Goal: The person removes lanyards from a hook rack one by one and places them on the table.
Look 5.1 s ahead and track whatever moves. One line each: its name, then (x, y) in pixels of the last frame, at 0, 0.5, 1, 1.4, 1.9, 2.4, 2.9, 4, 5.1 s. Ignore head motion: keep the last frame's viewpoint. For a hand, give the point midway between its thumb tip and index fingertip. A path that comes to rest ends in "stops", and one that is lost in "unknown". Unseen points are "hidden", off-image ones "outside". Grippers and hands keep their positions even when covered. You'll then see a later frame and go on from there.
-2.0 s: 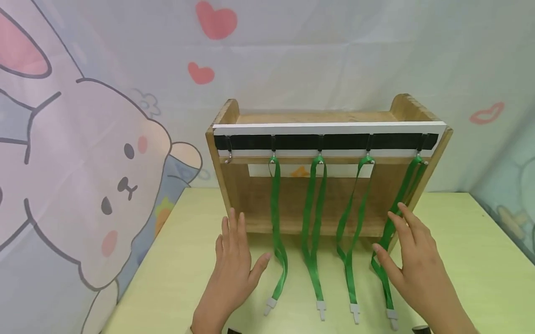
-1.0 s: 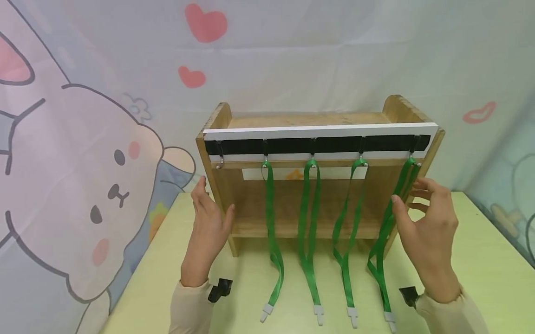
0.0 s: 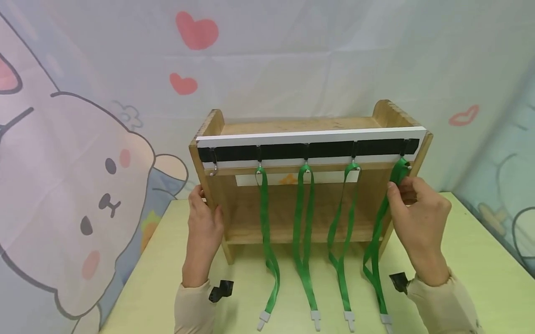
green lanyard with white clip: (375, 240) (380, 242) (378, 249) (373, 259) (376, 274) (374, 281) (372, 282) (368, 287) (363, 287)
right hand: (384, 184) (395, 190) (389, 211) (378, 225) (371, 249) (368, 261) (364, 256) (361, 269) (364, 245)

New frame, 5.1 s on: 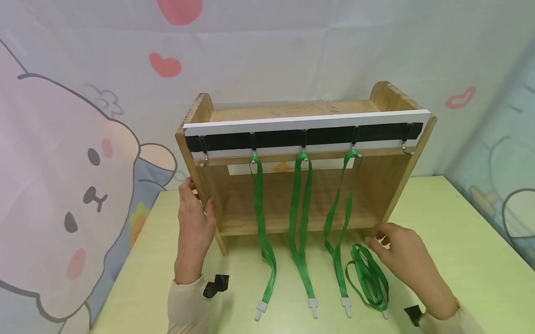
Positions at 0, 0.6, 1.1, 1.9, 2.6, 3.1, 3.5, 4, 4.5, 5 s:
green lanyard with white clip: (335, 237) (335, 237) (335, 237) (332, 237) (338, 240) (338, 251) (335, 257) (338, 264) (339, 267) (337, 269)
right hand: (361, 234) (355, 195) (355, 176) (339, 174) (350, 177) (344, 201) (335, 219) (334, 234) (336, 235) (332, 235)

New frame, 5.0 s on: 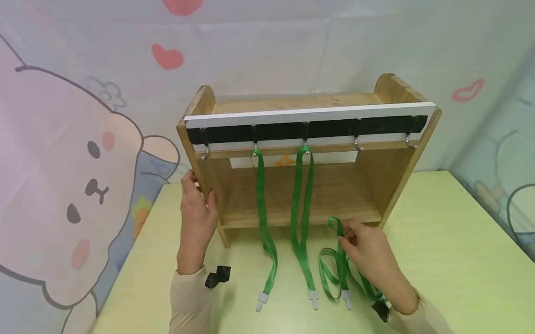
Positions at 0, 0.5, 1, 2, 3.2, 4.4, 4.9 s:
green lanyard with white clip: (338, 263) (335, 268) (333, 274) (333, 274) (314, 290) stops
right hand: (333, 230) (327, 235) (326, 243) (324, 247) (319, 185) (296, 178) (303, 177)

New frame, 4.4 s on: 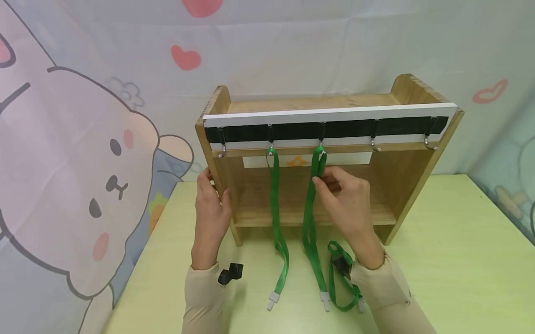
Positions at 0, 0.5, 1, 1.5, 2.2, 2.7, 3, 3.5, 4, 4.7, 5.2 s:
green lanyard with white clip: (309, 228) (313, 231) (312, 241) (311, 250) (311, 260) (311, 263) (311, 263) (309, 270) (308, 270) stops
right hand: (311, 178) (317, 177) (317, 195) (312, 216) (306, 239) (311, 244) (311, 241) (304, 246) (305, 253) (305, 250) (300, 241)

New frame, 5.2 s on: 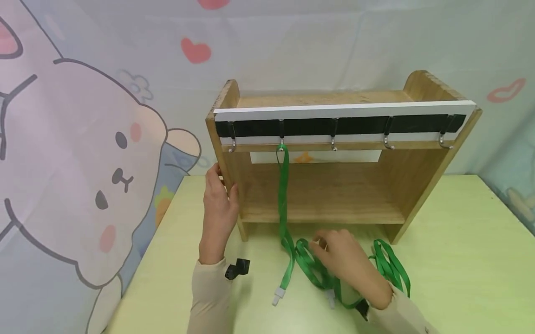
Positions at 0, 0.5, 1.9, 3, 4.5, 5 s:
green lanyard with white clip: (284, 225) (284, 225) (284, 226) (282, 240) (282, 260) (283, 264)
right hand: (306, 239) (302, 206) (281, 175) (275, 201) (277, 237) (280, 243)

